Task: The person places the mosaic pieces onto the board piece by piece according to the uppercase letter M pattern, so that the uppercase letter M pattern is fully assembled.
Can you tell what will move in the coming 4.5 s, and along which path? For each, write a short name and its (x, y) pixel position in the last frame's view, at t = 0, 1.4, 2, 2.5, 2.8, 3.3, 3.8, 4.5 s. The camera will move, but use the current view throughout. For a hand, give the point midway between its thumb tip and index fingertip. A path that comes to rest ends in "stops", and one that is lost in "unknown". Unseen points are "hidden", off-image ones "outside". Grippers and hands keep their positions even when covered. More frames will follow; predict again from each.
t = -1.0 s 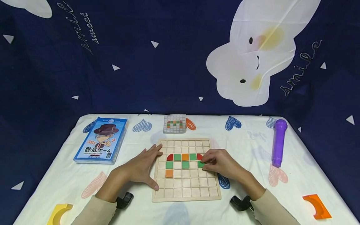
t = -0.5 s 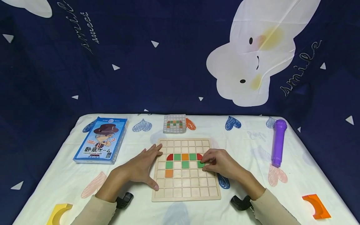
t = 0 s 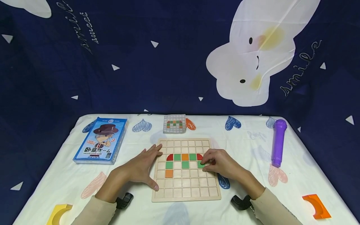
orange square mosaic tile: hidden (219, 167) (219, 167) (220, 167) (220, 167) (220, 167) (219, 164) (207, 170)
right hand: (198, 169) (214, 168) (218, 170) (217, 172) (217, 172) (217, 171) (217, 168) (205, 174)

